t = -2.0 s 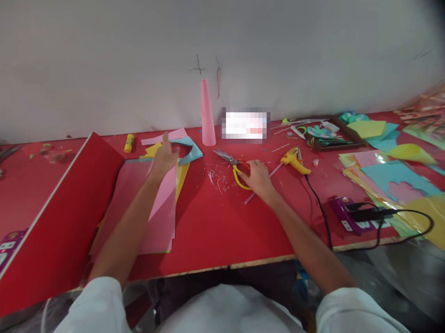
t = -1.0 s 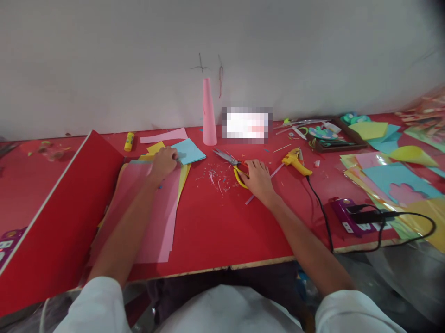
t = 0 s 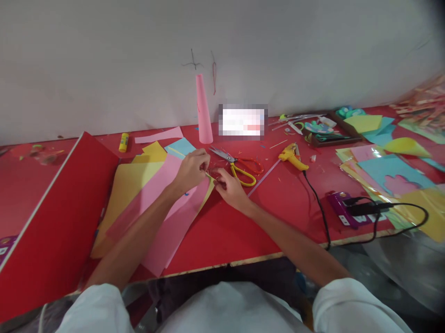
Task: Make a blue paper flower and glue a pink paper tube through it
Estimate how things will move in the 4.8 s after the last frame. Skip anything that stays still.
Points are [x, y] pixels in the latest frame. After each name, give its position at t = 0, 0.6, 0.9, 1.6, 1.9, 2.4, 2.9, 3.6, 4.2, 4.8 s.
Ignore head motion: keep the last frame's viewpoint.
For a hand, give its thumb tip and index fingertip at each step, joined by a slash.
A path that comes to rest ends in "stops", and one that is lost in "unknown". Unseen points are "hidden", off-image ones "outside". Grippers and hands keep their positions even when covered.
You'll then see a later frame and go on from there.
large light blue paper sheet: hidden [177, 145] hidden hidden hidden [220, 168] [221, 178] [237, 172] [248, 168] [242, 167]
stack of pink and yellow paper sheets: [165, 209] [166, 208] [166, 208] [165, 210] [166, 210] [174, 209] [173, 208] [171, 207] [158, 207] [146, 207]
small dark blue paper cutout: [187, 193] [186, 186] [187, 194] hidden hidden hidden hidden [191, 184] [172, 181] [157, 179]
left hand: [198, 170]/[202, 171] [190, 165]/[194, 163] [197, 170]/[199, 168] [199, 171]/[204, 171] [201, 168]/[211, 165] [222, 179]/[227, 149] [226, 184]/[225, 154] [220, 192]/[229, 170] [198, 181]/[206, 163] [183, 186]/[201, 165]
right hand: [214, 183]/[209, 173] [215, 181]/[212, 179] [212, 184]/[209, 187] [217, 184]/[212, 185] [216, 183]/[213, 185] [221, 172]/[222, 177] [236, 161]/[235, 167] unknown

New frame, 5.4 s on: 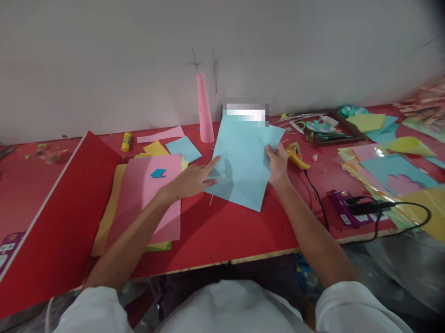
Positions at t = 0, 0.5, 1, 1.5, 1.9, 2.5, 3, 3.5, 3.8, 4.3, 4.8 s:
large light blue paper sheet: [243, 162] [241, 165] [244, 163] [238, 171] [236, 162] [226, 153] [223, 160] [226, 162] stops
stack of pink and yellow paper sheets: [147, 201] [148, 201] [138, 200] stops
left hand: [217, 178]/[220, 157] [182, 184]/[199, 170] unknown
right hand: [266, 146]/[267, 146] [266, 145]/[267, 145] [260, 147]/[259, 148] [259, 148]/[259, 149] [252, 150]/[252, 149] [263, 147]/[252, 148] [247, 155]/[250, 149] stops

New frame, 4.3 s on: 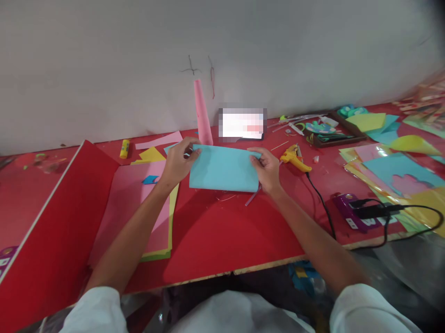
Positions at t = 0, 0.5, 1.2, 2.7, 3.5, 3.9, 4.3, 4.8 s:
right hand: [250, 156]/[248, 152] [250, 157]/[248, 152] [251, 156]/[253, 151] [253, 154]/[257, 150] [252, 155]/[254, 151] stops

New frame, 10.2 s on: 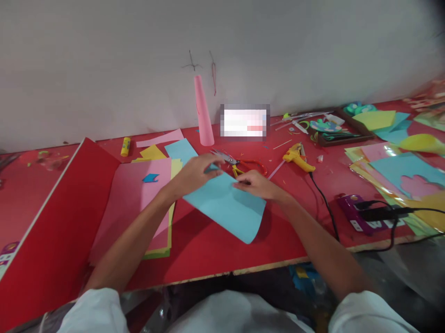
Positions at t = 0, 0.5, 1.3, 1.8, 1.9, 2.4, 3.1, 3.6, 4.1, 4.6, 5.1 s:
large light blue paper sheet: [227, 203] [232, 164] [236, 158] [241, 157] [235, 164] [233, 167] [231, 169] [232, 174] [231, 172] [234, 163] [244, 155]
left hand: [221, 169]/[223, 165] [229, 162]/[217, 144] [216, 159]/[209, 151] [214, 152]/[217, 155] [226, 164]/[222, 156] [215, 151]/[213, 159] [202, 139]/[196, 156] [220, 182]/[215, 182] [218, 188]/[215, 174] [225, 191]/[228, 181] [229, 188]/[226, 186]
right hand: [229, 185]/[247, 189] [246, 159]/[259, 172] [251, 155]/[264, 170] [256, 152]/[269, 168] [251, 155]/[263, 170] [249, 157]/[261, 171] [247, 159]/[258, 172] [247, 160]/[257, 173] [247, 159]/[257, 173] [255, 154]/[265, 170] [262, 151]/[272, 167]

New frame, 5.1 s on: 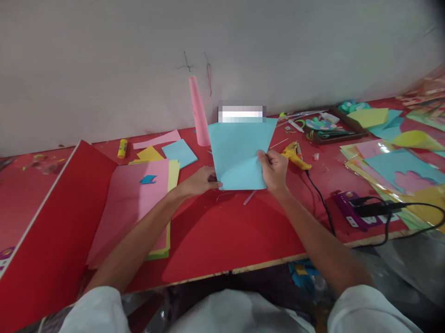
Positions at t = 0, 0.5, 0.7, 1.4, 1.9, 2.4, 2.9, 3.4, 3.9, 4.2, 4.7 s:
large light blue paper sheet: [241, 154] [245, 149] [233, 161] [227, 170] [228, 168] [212, 136] [225, 137] [222, 143] [242, 138] [239, 138] [237, 138]
left hand: [227, 188]/[224, 186] [227, 179]/[217, 188] [226, 182]/[224, 179] [206, 150]/[202, 158] [210, 150]/[207, 160] [203, 147]/[197, 171] [199, 141]/[199, 163] [203, 163]/[191, 174] [232, 170]/[226, 181] [228, 167]/[222, 177] [228, 167]/[221, 178]
right hand: [258, 151]/[269, 167] [263, 149]/[272, 167] [252, 155]/[262, 169] [243, 159]/[256, 172] [245, 158]/[256, 173] [268, 147]/[243, 162] [235, 163]/[239, 178] [250, 155]/[252, 169] [230, 167]/[233, 180] [249, 154]/[246, 171] [264, 148]/[260, 162]

